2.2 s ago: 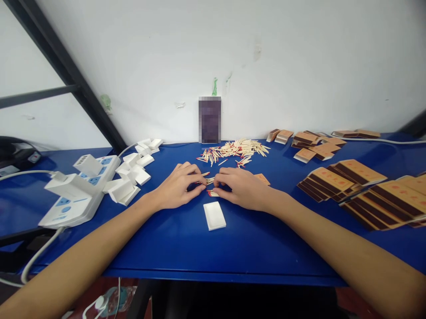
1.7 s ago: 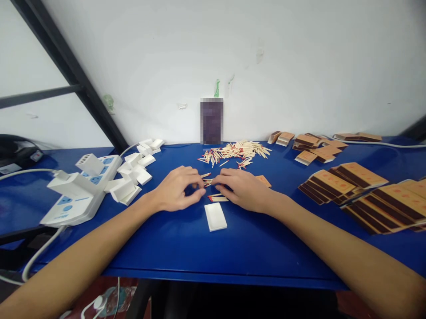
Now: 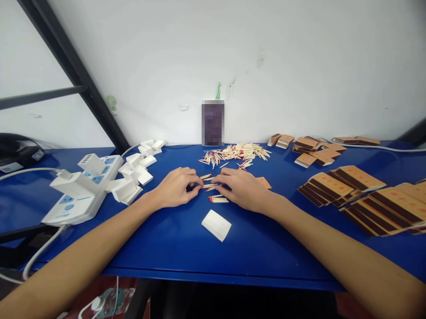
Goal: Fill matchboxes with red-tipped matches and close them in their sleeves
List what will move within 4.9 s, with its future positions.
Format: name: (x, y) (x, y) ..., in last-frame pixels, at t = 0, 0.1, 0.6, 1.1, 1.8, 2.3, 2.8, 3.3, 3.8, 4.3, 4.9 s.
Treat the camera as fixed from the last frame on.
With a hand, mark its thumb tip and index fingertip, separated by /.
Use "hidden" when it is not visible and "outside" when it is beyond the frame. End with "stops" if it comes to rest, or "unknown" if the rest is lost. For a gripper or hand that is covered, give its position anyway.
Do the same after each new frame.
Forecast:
left hand: (200, 186)/(203, 188) (200, 188)/(205, 189) (202, 188)/(205, 189) (204, 188)/(207, 189) (206, 189)/(208, 191) (200, 185)/(208, 186) (198, 180)/(203, 176) (199, 181)/(207, 181) (199, 181)/(206, 179) (199, 182)/(205, 181) (201, 188)/(212, 186)
right hand: (216, 185)/(214, 186) (217, 185)/(216, 187) (221, 184)/(223, 189) (219, 185)/(222, 188) (214, 189)/(214, 188) (217, 201)/(219, 197) (218, 182)/(210, 179) (224, 181)/(217, 183) (221, 181)/(220, 184) (218, 178)/(220, 182) (214, 178)/(218, 182)

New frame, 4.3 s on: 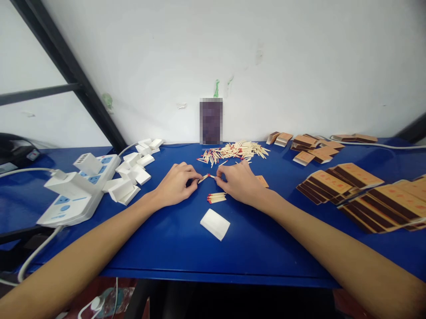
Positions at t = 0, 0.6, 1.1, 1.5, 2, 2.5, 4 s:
left hand: (198, 181)/(204, 180) (200, 187)/(211, 185) (200, 181)/(206, 179) (198, 181)/(205, 181) (201, 185)/(201, 186) (203, 185)/(203, 187) (202, 185)/(204, 179)
right hand: (217, 176)/(219, 180) (213, 177)/(216, 181) (214, 177)/(216, 180) (214, 180)/(208, 182) (218, 181)/(212, 183) (218, 177)/(211, 179) (238, 169)/(240, 169)

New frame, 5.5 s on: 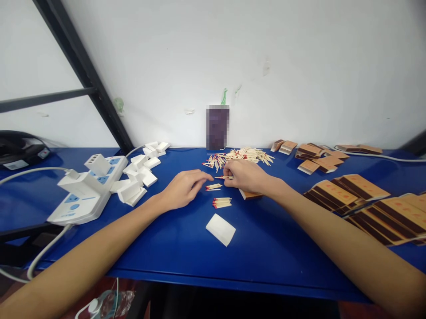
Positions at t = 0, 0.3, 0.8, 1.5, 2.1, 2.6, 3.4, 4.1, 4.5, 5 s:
white matchbox tray: (220, 229) (221, 229) (220, 235) (218, 242) stops
left hand: (205, 180)/(214, 181) (215, 228)/(225, 213) (230, 257)/(227, 223) (205, 181)/(206, 180) (208, 161)/(205, 164) (209, 170)/(207, 171) (216, 188)/(216, 174) (214, 184)/(216, 181) (215, 185)/(216, 184) (219, 191)/(219, 188)
right hand: (226, 180)/(227, 179) (230, 174)/(230, 174) (213, 178)/(212, 180) (221, 176)/(218, 177) (222, 170)/(218, 170) (219, 168)/(215, 170) (245, 189)/(238, 190) (224, 185)/(225, 190) (227, 190)/(228, 195) (253, 190)/(251, 187)

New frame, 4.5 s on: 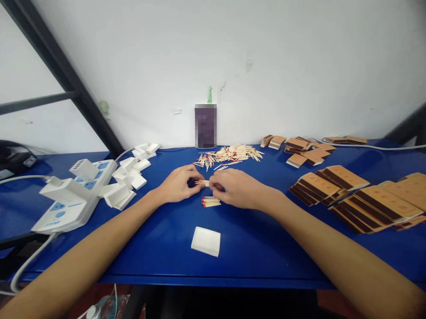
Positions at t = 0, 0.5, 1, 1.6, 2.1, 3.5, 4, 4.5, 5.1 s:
bunch of red-tipped matches: (204, 183) (207, 187) stops
bunch of red-tipped matches: hidden hidden (220, 171) (220, 172) (214, 175) stops
left hand: (204, 185)/(205, 183) (209, 190)/(208, 187) (209, 186)/(209, 186) (210, 187)/(210, 187) (209, 186)/(209, 186) (208, 181)/(212, 179) (204, 175)/(208, 176) (200, 172)/(193, 178) (204, 178)/(208, 178)
right hand: (215, 188)/(217, 194) (241, 187)/(240, 185) (223, 174)/(215, 171) (225, 173)/(218, 170) (220, 174)/(213, 173) (226, 171)/(214, 171) (225, 170)/(222, 172) (222, 170)/(217, 169) (219, 174)/(216, 171)

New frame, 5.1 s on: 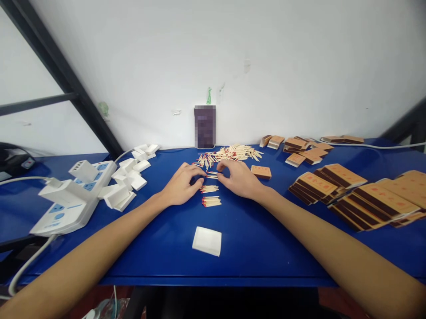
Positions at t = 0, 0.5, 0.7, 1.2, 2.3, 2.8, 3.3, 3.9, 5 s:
left hand: (203, 178)/(207, 178) (204, 180)/(210, 179) (201, 176)/(206, 175) (200, 177)/(204, 180) (209, 187)/(217, 179) (205, 177)/(210, 174) (195, 174)/(200, 164) (196, 174)/(197, 167) (192, 171)/(193, 173)
right hand: (219, 174)/(216, 172) (218, 177)/(211, 178) (217, 177)/(209, 176) (222, 176)/(215, 174) (239, 166)/(230, 163) (235, 167)/(225, 163) (224, 169)/(215, 167) (223, 168)/(216, 170) (219, 170)/(211, 173)

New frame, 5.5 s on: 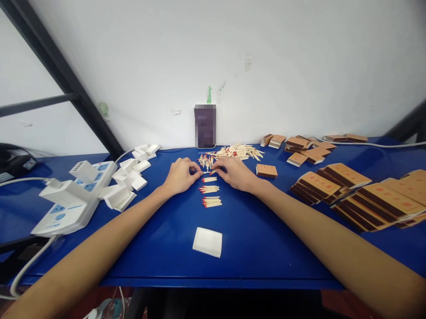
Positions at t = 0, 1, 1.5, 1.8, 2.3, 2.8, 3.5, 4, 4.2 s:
left hand: (202, 172)/(200, 174) (192, 173)/(199, 172) (199, 172)/(203, 172) (202, 173)/(205, 174) (199, 175)/(211, 180) (199, 176)/(208, 169) (201, 176)/(210, 169) stops
right hand: (218, 169)/(210, 171) (216, 171)/(211, 172) (214, 172)/(209, 173) (213, 172)/(207, 175) (218, 165)/(207, 162) (219, 171)/(211, 172) (225, 169)/(221, 170) (224, 170)/(219, 172) (228, 170)/(220, 170)

